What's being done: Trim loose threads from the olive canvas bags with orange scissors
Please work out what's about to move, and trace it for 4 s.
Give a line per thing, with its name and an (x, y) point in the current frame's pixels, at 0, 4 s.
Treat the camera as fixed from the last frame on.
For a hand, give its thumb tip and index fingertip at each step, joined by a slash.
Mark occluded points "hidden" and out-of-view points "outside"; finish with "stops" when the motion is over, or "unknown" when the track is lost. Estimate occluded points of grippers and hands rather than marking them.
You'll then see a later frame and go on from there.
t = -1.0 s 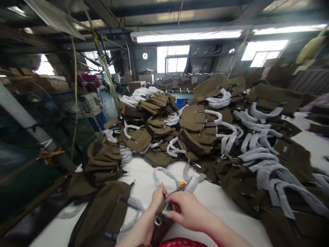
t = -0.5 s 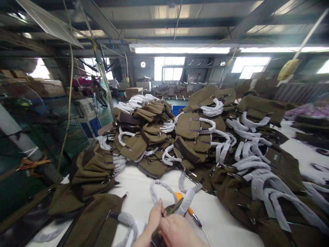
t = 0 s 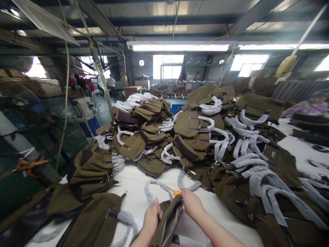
olive canvas bag with wrapped handles: (168, 221) (182, 198)
left hand: (158, 197)/(158, 216) (143, 240)/(141, 217)
right hand: (186, 200)/(181, 199) (170, 184)/(171, 189)

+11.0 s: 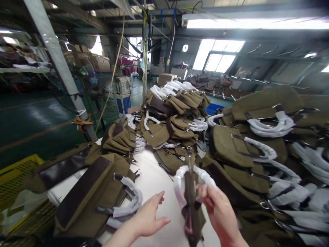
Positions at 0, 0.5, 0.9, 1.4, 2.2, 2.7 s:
olive canvas bag with wrapped handles: (192, 204) (166, 212) (163, 205) (158, 231) (158, 220) (155, 229)
right hand: (205, 186)/(201, 198) (178, 201)/(168, 208) (200, 200)/(188, 205) (184, 220)/(182, 210) outside/(153, 243) (171, 239)/(167, 237)

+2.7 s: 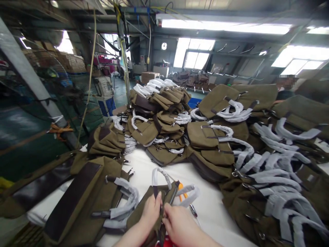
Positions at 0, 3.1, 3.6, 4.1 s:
olive canvas bag with wrapped handles: (153, 214) (131, 169) (113, 177) (90, 188)
orange air blow gun: (182, 192) hidden hidden (176, 188)
left hand: (160, 190)/(161, 204) (119, 164)/(121, 155) unknown

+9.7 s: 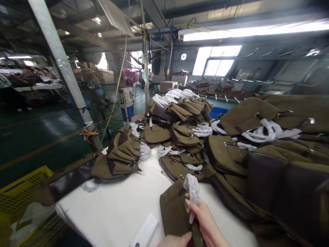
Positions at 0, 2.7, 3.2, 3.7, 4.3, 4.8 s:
olive canvas bag with wrapped handles: (180, 214) outside outside outside outside (158, 229)
right hand: (187, 199)/(186, 197) outside (198, 243)/(194, 245) outside outside (185, 246)/(180, 242)

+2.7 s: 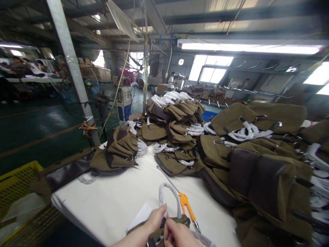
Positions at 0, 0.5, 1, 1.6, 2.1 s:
olive canvas bag with wrapped handles: (164, 235) (163, 235) (163, 234) (159, 225) (156, 207)
left hand: (169, 199)/(166, 217) (169, 200)/(167, 219) (163, 196)/(164, 214) (164, 221)/(161, 210) (143, 178)/(147, 176)
right hand: (169, 245)/(166, 241) (188, 220)/(184, 222) (185, 233)/(179, 226) (174, 234)/(168, 231) (178, 219)/(174, 217)

